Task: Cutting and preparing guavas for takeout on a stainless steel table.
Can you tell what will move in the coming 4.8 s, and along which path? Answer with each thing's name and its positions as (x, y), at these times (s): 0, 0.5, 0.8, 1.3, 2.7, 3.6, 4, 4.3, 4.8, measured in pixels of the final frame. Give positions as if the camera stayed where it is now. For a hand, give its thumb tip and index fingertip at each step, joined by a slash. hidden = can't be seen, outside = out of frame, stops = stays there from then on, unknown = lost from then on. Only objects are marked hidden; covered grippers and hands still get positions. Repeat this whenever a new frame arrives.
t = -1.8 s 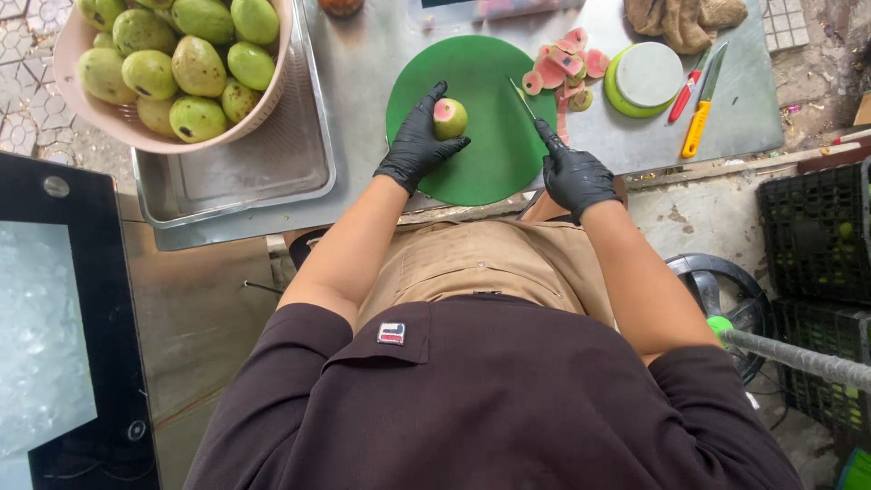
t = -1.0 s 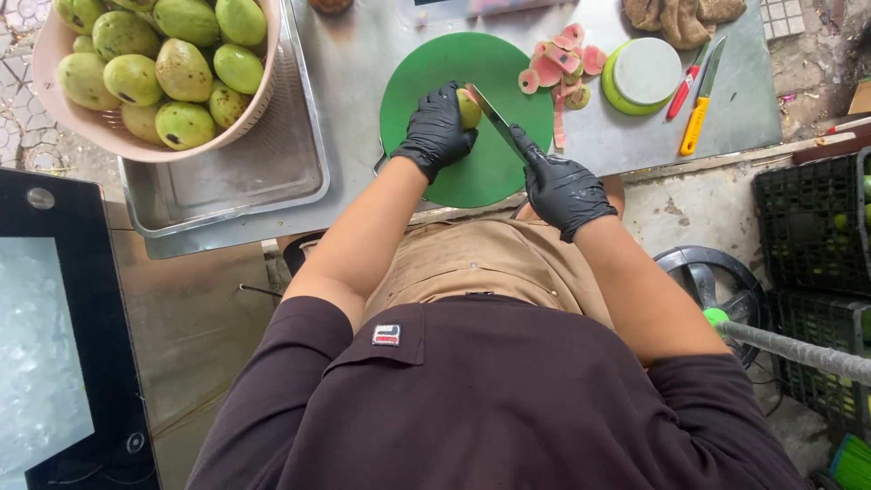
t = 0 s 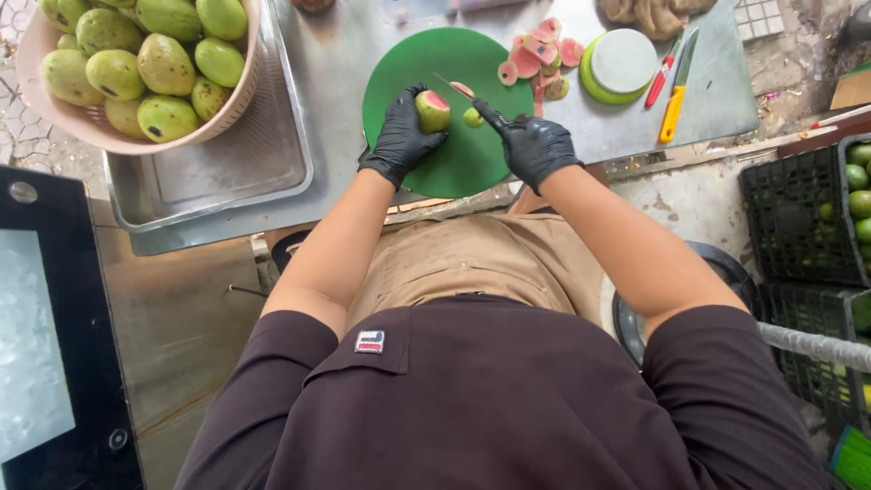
large kitchen knife with black handle: (467, 94) (517, 88) (539, 88) (550, 113) (430, 96) (421, 122) (456, 91) (452, 133) (443, 129)
green guava with pink flesh: (431, 112) (424, 101) (424, 101) (424, 101) (417, 106) (406, 119) (408, 114) (421, 134) (426, 132)
left hand: (442, 129)/(420, 82) (445, 128)/(408, 67) (535, 129)/(531, 81) (436, 54)/(422, 31) (406, 101)/(414, 124) (392, 112)/(400, 114) (398, 123)/(400, 98) (413, 156)/(413, 122) (418, 152)/(408, 123)
right hand: (513, 131)/(476, 95) (543, 142)/(528, 105) (567, 144)/(539, 112) (564, 166)/(565, 113) (467, 149)/(445, 98) (460, 162)/(436, 120) (476, 132)/(466, 85) (479, 167)/(463, 123) (478, 171)/(459, 127)

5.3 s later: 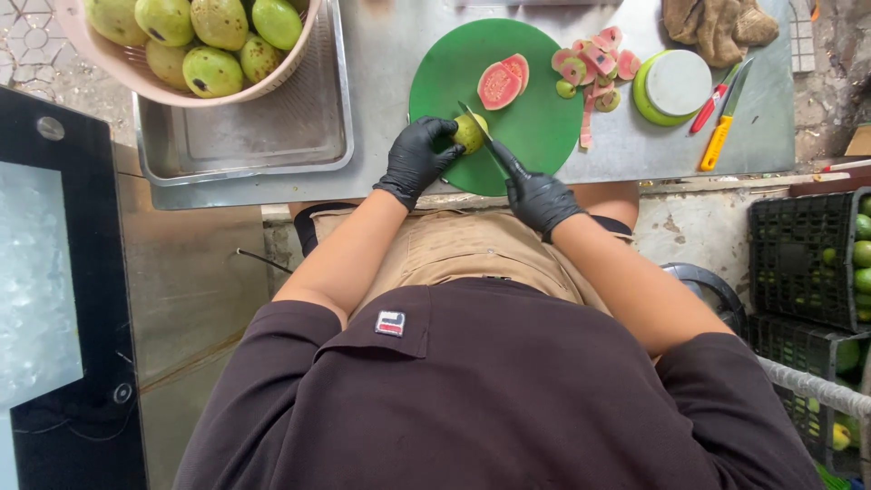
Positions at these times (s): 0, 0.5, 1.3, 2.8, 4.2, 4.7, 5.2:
large kitchen knife with black handle: (485, 133) (480, 142) (475, 141) (680, 116) (533, 137) (487, 122) (466, 119)
green guava with pink flesh: (470, 132) (467, 134) (467, 134) (467, 134) (469, 132) (461, 118) (458, 119)
left hand: (460, 148)/(454, 125) (442, 146)/(438, 124) (473, 107)/(474, 101) (576, 37)/(584, 12) (449, 140)/(482, 123) (471, 143)/(449, 95) (461, 142)/(447, 112)
right hand: (511, 183)/(499, 135) (512, 181)/(499, 136) (528, 156)/(496, 133) (680, 168)/(693, 128) (553, 197)/(555, 144) (516, 177)/(503, 127) (495, 164)/(479, 120)

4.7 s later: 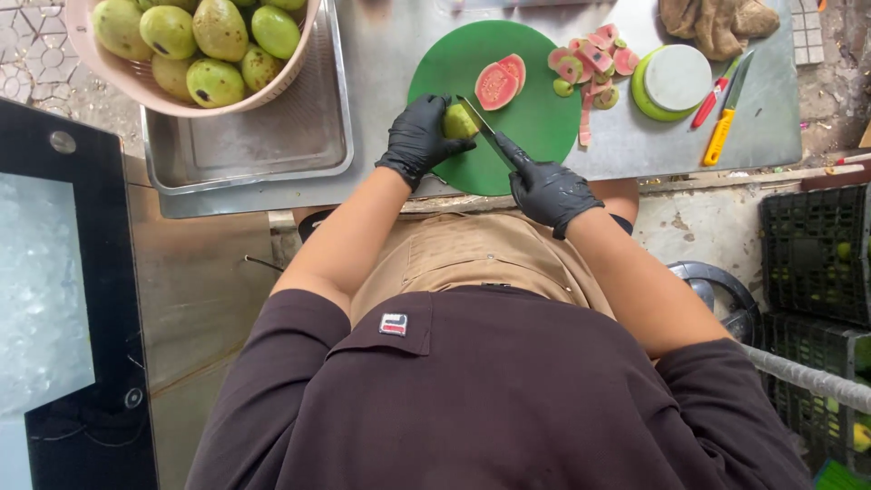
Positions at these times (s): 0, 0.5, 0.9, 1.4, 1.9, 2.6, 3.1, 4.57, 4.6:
large kitchen knife with black handle: (486, 127) (465, 123) (473, 130) (461, 115) (500, 118) (504, 162) (492, 119) (491, 143) (491, 141)
green guava with pink flesh: (460, 122) (457, 123) (461, 122) (465, 110) (466, 120) (455, 120) (465, 84) hidden hidden
round pink guava slice: (494, 86) (494, 86) (494, 86) (494, 86) (494, 86) (494, 86) (494, 86) (466, 129) (465, 128)
left hand: (471, 147)/(447, 100) (461, 146)/(446, 117) (457, 150)/(440, 124) (459, 143)/(446, 122) (454, 128)/(447, 105) (450, 151)/(447, 80) (457, 110)/(463, 51) (466, 152)/(448, 117) (465, 152)/(448, 118)
right hand: (516, 181)/(501, 131) (496, 168)/(478, 124) (508, 175)/(488, 127) (490, 160)/(467, 116) (526, 168)/(504, 136) (533, 193)/(524, 171) (515, 141)/(505, 117) (518, 184)/(504, 141) (518, 183)/(504, 141)

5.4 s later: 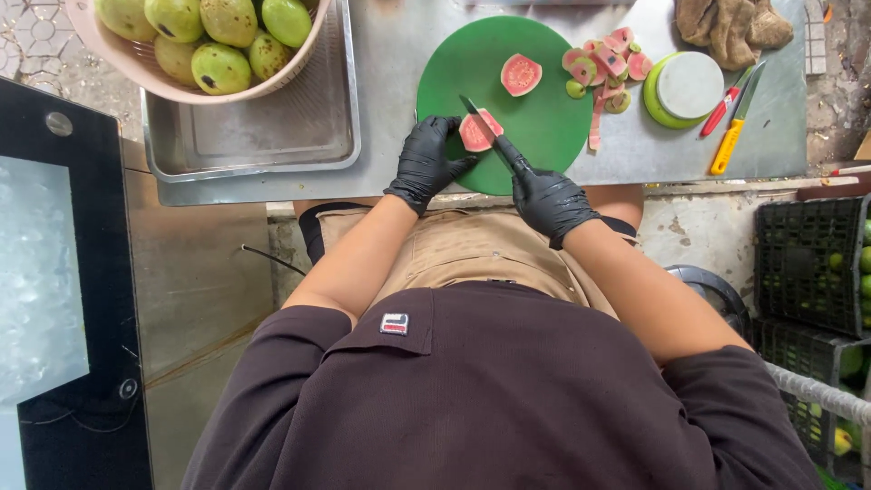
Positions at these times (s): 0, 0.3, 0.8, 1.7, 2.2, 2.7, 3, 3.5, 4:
large kitchen knife with black handle: (489, 131) (485, 140) (499, 145) (515, 150) (548, 154) (536, 139) (532, 137) (513, 131) (503, 131)
round pink guava slice: (479, 131) (480, 133) (477, 134) (480, 139) (499, 135) (492, 129) stops
left hand: (474, 158)/(458, 126) (473, 155)/(458, 130) (465, 159)/(451, 90) (449, 153)/(471, 97) (495, 157)/(496, 114) (486, 157)/(479, 104) (493, 152)/(481, 107) (491, 153)/(480, 113) (487, 156)/(468, 114)
right hand: (516, 182)/(502, 134) (511, 192)/(497, 143) (525, 194)/(516, 144) (535, 199)/(528, 149) (560, 206)/(561, 156) (553, 202)/(548, 154) (547, 198)/(543, 151) (531, 185)/(522, 135) (526, 184)/(516, 134)

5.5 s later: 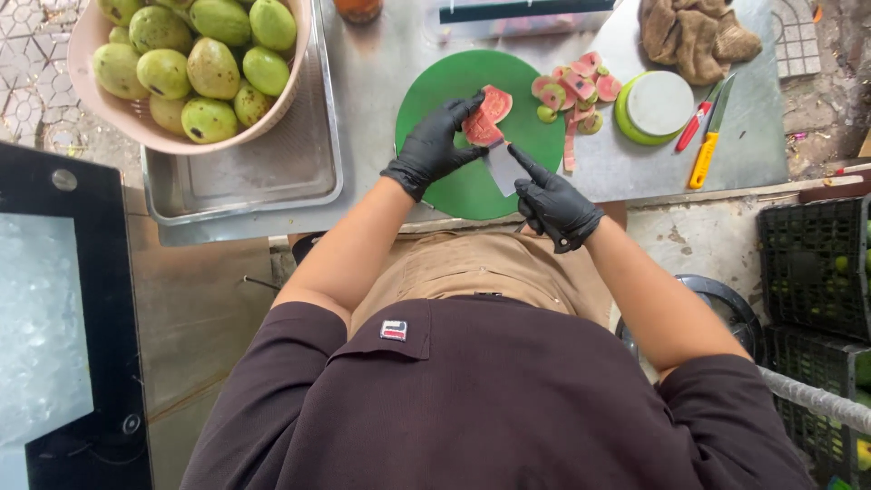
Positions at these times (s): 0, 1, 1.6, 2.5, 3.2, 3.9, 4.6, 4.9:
large kitchen knife with black handle: (504, 165) (526, 168) (557, 36) (509, 146) (488, 133) (482, 142) (524, 121) (526, 143)
round pink guava slice: (480, 129) (498, 139) hidden hidden hidden hidden hidden hidden
domed guava side piece: (497, 102) (497, 102) (497, 102) (479, 137) (473, 139) (470, 134) (475, 134) (479, 133)
left hand: (484, 150)/(481, 91) (493, 160)/(494, 126) (526, 33)/(512, 9) (475, 153)/(468, 119) (472, 155)/(461, 134) (463, 152)/(452, 136) (460, 141)/(488, 112) (474, 157)/(475, 123)
right hand: (518, 184)/(511, 147) (551, 200)/(546, 175) (587, 61)/(567, 41) (533, 184)/(525, 139) (516, 178)/(501, 137) (513, 183)/(494, 138) (540, 178)/(541, 129) (542, 188)/(541, 141)

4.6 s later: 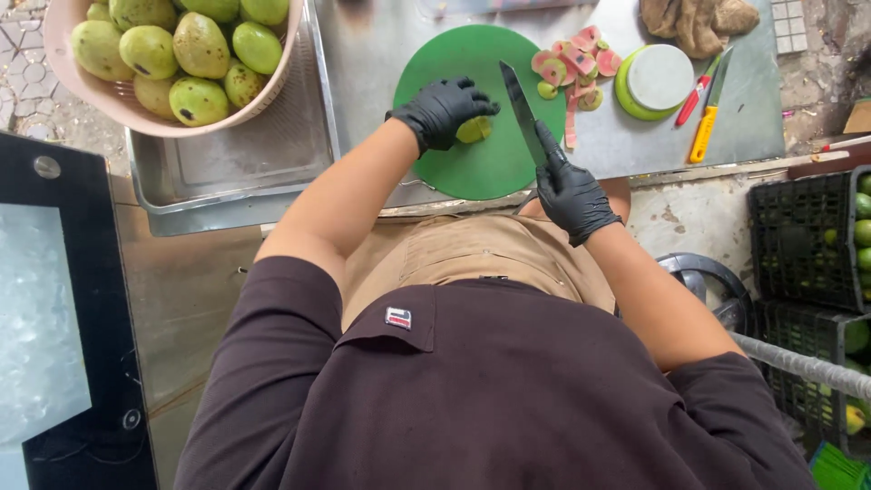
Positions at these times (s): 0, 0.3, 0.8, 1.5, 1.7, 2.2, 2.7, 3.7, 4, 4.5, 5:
large kitchen knife with black handle: (524, 114) (526, 137) (500, 137) (488, 141) (486, 137) (479, 140) (484, 129) (507, 122) (525, 104) (558, 71) (561, 72)
domed guava side piece: (474, 128) (477, 127) (474, 132) (473, 133) (473, 133) (470, 131) (469, 123) (493, 83) hidden hidden hidden
left hand: (456, 134)/(486, 104) (471, 151)/(471, 116) (466, 146)/(466, 112) (472, 149)/(458, 133) (470, 148)/(456, 133) (467, 147)/(451, 134) (462, 140)/(446, 133) (482, 109)/(484, 49) outside (400, 94)/(401, 49) (225, 99)/(203, 67)
right hand: (540, 173)/(542, 123) (541, 183)/(541, 134) (521, 187)/(511, 139) (525, 184)/(506, 140) (519, 178)/(500, 134) (520, 184)/(498, 142) (523, 182)/(501, 144) (528, 136)/(521, 106) outside (595, 121)/(587, 93) (588, 111)/(584, 89)

